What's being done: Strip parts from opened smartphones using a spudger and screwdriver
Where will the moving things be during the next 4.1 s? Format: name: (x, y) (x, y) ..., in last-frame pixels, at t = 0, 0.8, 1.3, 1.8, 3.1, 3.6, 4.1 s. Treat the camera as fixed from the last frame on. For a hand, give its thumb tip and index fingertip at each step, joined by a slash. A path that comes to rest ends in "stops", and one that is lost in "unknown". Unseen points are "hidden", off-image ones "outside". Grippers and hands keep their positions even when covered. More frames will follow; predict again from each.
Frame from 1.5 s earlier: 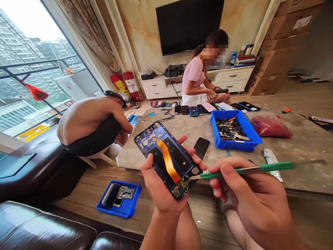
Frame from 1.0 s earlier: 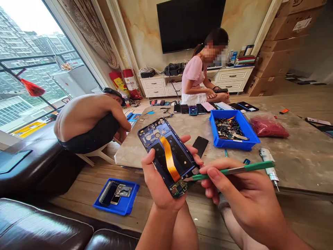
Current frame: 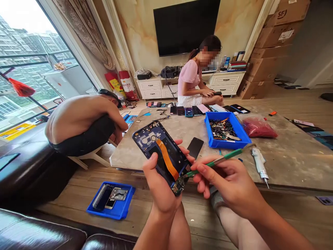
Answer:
blue opened smartphone frame: (162, 156) (158, 156) (163, 155) (170, 158) hidden (153, 152) (148, 167)
green-handled spudger: (216, 162) (235, 164) (235, 171) (236, 176) (220, 174) (203, 177) (208, 179)
orange flex cable with small circuit board: (167, 160) (158, 158) (164, 159) (170, 161) hidden (158, 149) (157, 157)
left hand: (154, 150)/(179, 143) (146, 147)/(175, 139) (152, 146)/(185, 143) (160, 148)/(192, 148) unknown
right hand: (195, 166)/(191, 172) (213, 165)/(202, 171) (206, 178)/(199, 178) (207, 183)/(201, 183) (196, 183)/(188, 186) (194, 167)/(181, 162) (199, 169)/(186, 160)

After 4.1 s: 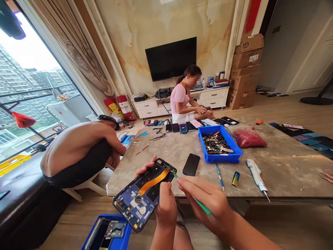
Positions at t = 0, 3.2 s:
green-handled spudger: (198, 201) (196, 171)
left hand: (167, 182)/(169, 190) (164, 181)/(156, 167)
right hand: (190, 192)/(176, 184) (181, 174)/(178, 175)

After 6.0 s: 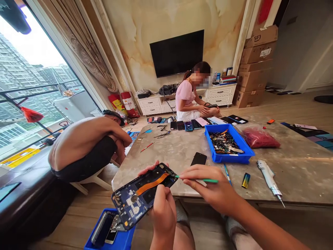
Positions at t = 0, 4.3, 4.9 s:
blue opened smartphone frame: (144, 194) (158, 176) (185, 195)
green-handled spudger: (200, 180) (226, 180) (234, 193)
orange flex cable with small circuit board: (152, 184) (194, 151) (228, 144)
left hand: (165, 182)/(151, 168) (174, 180)/(162, 165) (163, 168)/(207, 176)
right hand: (184, 182)/(179, 180) (218, 159)/(212, 155) unknown

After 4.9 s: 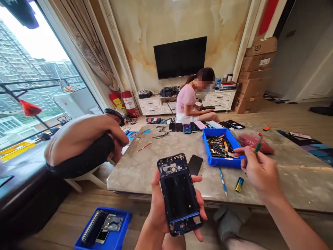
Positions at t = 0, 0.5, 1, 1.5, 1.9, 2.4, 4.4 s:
blue opened smartphone frame: (179, 194) (180, 191) (176, 190) (168, 188) (168, 187) (161, 184) (161, 185)
green-handled spudger: (225, 194) (231, 205) (218, 194) (218, 232) (209, 235) (176, 228) hidden
left hand: (160, 167)/(201, 177) (161, 167)/(201, 177) (158, 166)/(196, 177) (149, 168)/(182, 174) (149, 168)/(180, 173) (143, 171)/(170, 171) (144, 172)/(171, 171)

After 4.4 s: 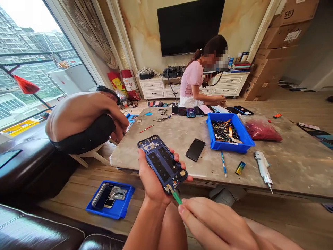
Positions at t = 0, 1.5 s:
blue opened smartphone frame: (162, 163) (181, 173)
left hand: (144, 150)/(173, 150) (170, 148)/(194, 159)

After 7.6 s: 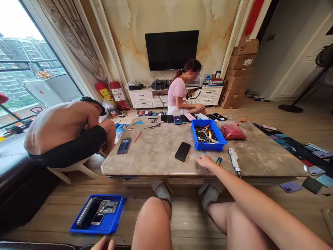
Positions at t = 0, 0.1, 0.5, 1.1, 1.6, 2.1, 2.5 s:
green-handled spudger: hidden (199, 162) (202, 160) (197, 157) (190, 156) (195, 158) (196, 160)
black phone screen panel: (183, 151) (183, 151) (184, 148) (172, 152) (170, 156) stops
silver opened smartphone with orange cable: hidden hidden hidden (184, 152) (185, 153) (189, 157) (190, 159)

